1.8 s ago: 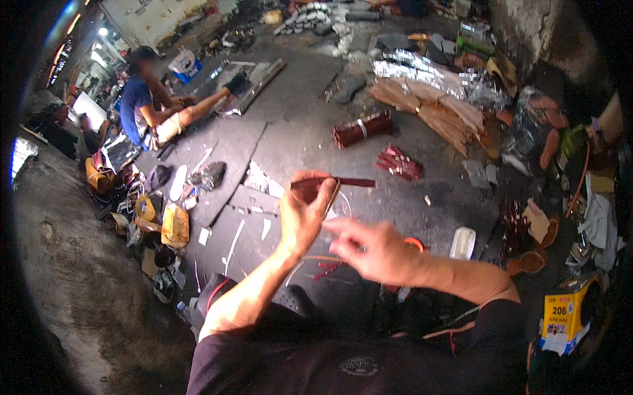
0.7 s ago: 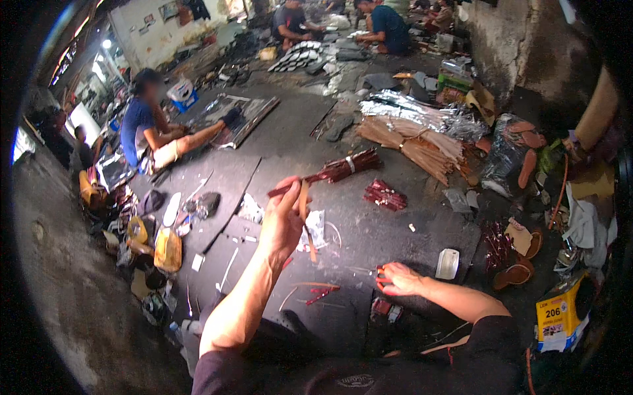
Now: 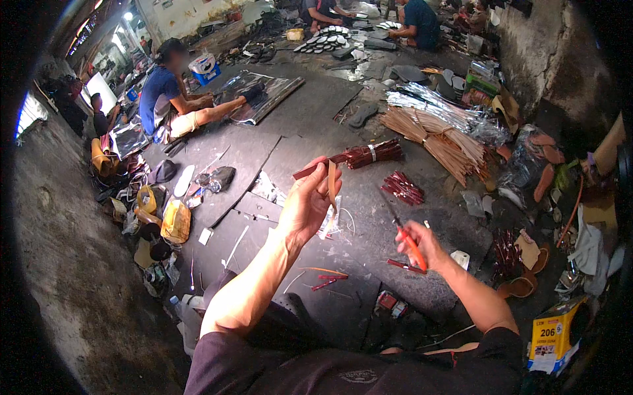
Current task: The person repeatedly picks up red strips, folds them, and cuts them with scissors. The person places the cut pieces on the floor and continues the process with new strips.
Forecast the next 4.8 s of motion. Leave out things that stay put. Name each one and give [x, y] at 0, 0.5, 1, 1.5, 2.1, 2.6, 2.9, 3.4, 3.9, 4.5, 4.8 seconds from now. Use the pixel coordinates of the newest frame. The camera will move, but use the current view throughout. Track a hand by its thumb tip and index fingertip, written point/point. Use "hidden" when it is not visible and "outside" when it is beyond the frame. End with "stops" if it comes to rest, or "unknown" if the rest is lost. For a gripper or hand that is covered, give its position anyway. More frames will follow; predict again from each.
orange-handled scissors: [407, 238] [388, 231] [390, 233] [389, 280] stops
dark red strap with gold ornament: [320, 166] [335, 174] [349, 174] [338, 180] [373, 206] [373, 194] [389, 192] [372, 194] [372, 209] [378, 203] [379, 207]
thin red strip with tan backing: [332, 188] [347, 198] [353, 201] [366, 230] stops
left hand: [319, 166]/[324, 159] [332, 174]/[338, 165] [338, 177]/[344, 168] [338, 180]/[336, 176] [373, 210]/[370, 203] [367, 198]/[366, 191] [355, 188]/[358, 182] [352, 183]/[358, 181] [367, 199]/[368, 202] [376, 200]/[372, 192] [381, 203]/[373, 195]
right hand: [399, 249]/[397, 241] [401, 237]/[375, 241] [400, 237]/[378, 248] [389, 283]/[394, 274] [378, 213]/[378, 209] [385, 199]/[380, 200] [409, 196]/[400, 190] [403, 205]/[398, 196] [384, 223]/[382, 207] [388, 211]/[389, 204] [388, 212]/[388, 209]

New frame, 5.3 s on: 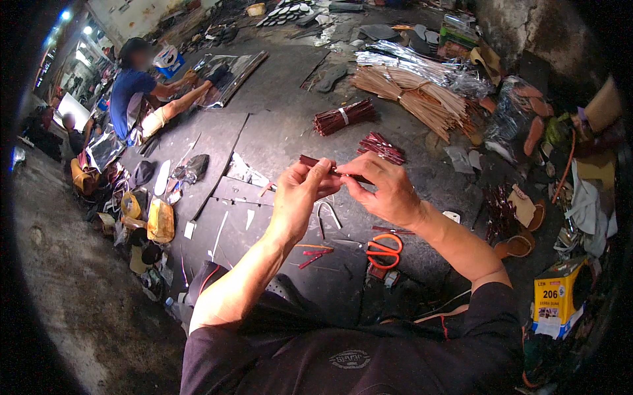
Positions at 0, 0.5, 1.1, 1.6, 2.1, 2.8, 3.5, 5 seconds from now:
dark red strap with gold ornament: [337, 170] [332, 167] [345, 171] [342, 170] [341, 169] [353, 161] [341, 170] [385, 164]
left hand: [326, 161]/[333, 166] [329, 157]/[330, 165] [340, 168]/[336, 157] [334, 166]/[331, 151] [337, 166]/[330, 153] [306, 164]/[315, 159] [306, 170]/[310, 167] [303, 181]/[304, 172]
right hand: [349, 182]/[343, 168] [353, 184]/[341, 175] [349, 178]/[352, 169] [355, 172]/[354, 175] [352, 169]/[354, 172] [387, 158]/[373, 158] [368, 178]/[360, 181] [388, 166]/[390, 164]

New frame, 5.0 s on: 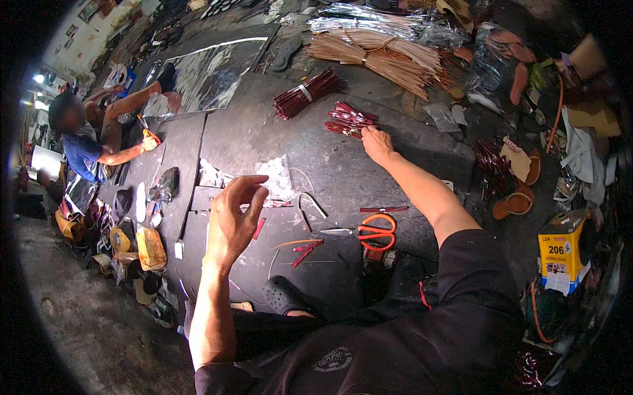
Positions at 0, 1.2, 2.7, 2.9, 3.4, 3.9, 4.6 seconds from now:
thin red strip with tan backing: [304, 195] [304, 197] [352, 208] [333, 176] [333, 180] stops
dark red strap with gold ornament: hidden [228, 213] [270, 221] [269, 221] [278, 221] [279, 217] [287, 223]
left hand: [265, 192]/[264, 179] [236, 179]/[243, 169] [268, 184]/[290, 173] [268, 186]/[290, 173] [292, 190]/[293, 176] [285, 186]/[286, 177] [294, 192]/[291, 182]
right hand: [364, 137]/[366, 134] [323, 211]/[319, 209] [312, 183]/[314, 185] [307, 184]/[310, 186] [305, 188]/[309, 189] [318, 185]/[325, 188] [312, 189]/[322, 189]

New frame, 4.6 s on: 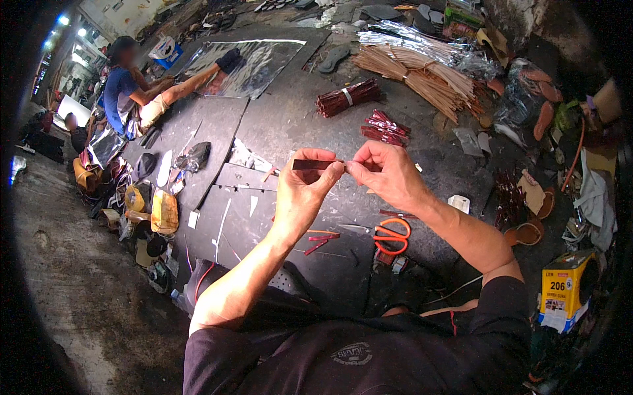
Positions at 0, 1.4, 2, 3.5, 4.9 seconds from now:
thin red strip with tan backing: [369, 167] [434, 119] [463, 138] [443, 153] [370, 149]
dark red strap with gold ornament: [336, 166] [333, 159] [367, 165] [353, 162] [353, 162]
dark red strap with gold ornament: [399, 214] [399, 214] [399, 214] [390, 203] [309, 150]
left hand: [333, 164]/[331, 157] [326, 157]/[326, 152] [360, 157]/[357, 154] [376, 200]/[381, 193] [298, 145]/[316, 142]
right hand: [349, 166]/[356, 169] [428, 100]/[422, 102] [455, 115]/[450, 117] [434, 121]/[427, 123] [373, 151]/[371, 152]

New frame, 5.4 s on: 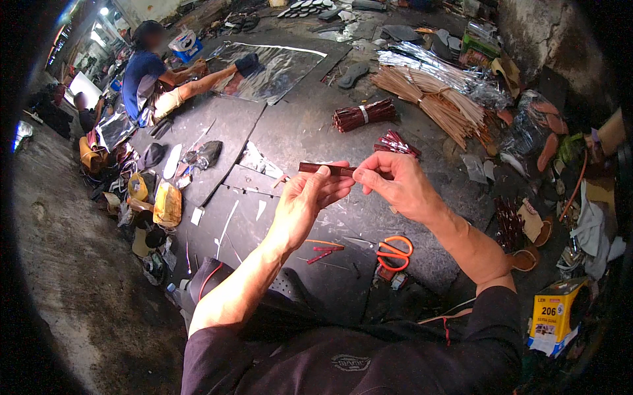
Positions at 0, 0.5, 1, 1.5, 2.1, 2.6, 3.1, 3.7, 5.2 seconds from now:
orange-handled scissors: [386, 251] [386, 251] [386, 251] [386, 251] [386, 251] [386, 251] [389, 245] [373, 196] [403, 236]
thin red strip with tan backing: [386, 177] [379, 179] [381, 181] [388, 207] [392, 213] [380, 175] [368, 156] [361, 152] [388, 171]
dark red strap with gold ornament: [341, 171] [342, 176] [346, 176] [338, 178] [342, 185] [330, 168] [320, 152] [317, 148] [336, 157]
left hand: [324, 165]/[344, 166] [328, 177]/[344, 167] [347, 178]/[346, 171] [336, 175]/[340, 170] [343, 182]/[342, 180] [325, 167]/[327, 161] [310, 155]/[313, 147] [306, 151]/[309, 143] [326, 157]/[327, 152]
right hand: [360, 176]/[360, 177] [356, 177]/[359, 179] [359, 180]/[363, 183] [363, 184]/[368, 189] [363, 186]/[368, 193] [380, 203]/[386, 199] [397, 253]/[396, 241] [367, 224]/[385, 189] [404, 238]/[408, 225]

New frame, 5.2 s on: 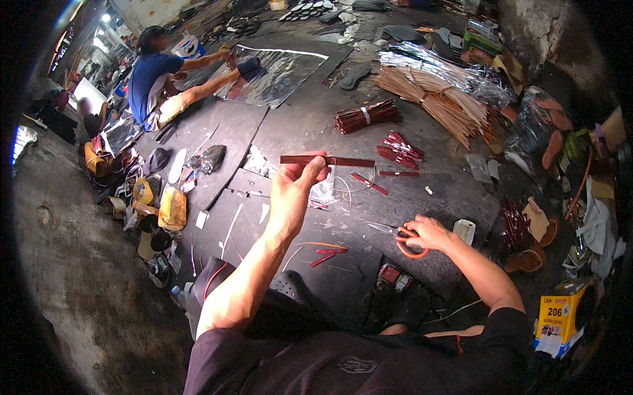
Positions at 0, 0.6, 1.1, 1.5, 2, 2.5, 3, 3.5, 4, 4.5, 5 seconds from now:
dark red strap with gold ornament: [327, 160] [346, 160] [343, 145] [351, 146] [354, 145] [356, 157] [362, 145] [365, 139] [372, 137] [458, 117] [520, 228]
left hand: [321, 161]/[322, 155] [345, 167]/[344, 159] [341, 152]/[342, 149] [352, 158]/[353, 154] [358, 155]/[357, 151] [359, 158]/[359, 159] [357, 145]/[356, 137] [343, 133]/[350, 133] [330, 136]/[339, 127] [331, 135]/[331, 123] [344, 147]/[342, 136]
right hand: [405, 239]/[410, 226] [358, 169]/[358, 167] [358, 154]/[362, 154] [365, 164]/[368, 163] [369, 160]/[371, 162] [366, 165]/[364, 158] [402, 148]/[390, 154] [408, 142]/[399, 150] [420, 136]/[406, 131] [484, 136]/[477, 133] [527, 224]/[526, 223]

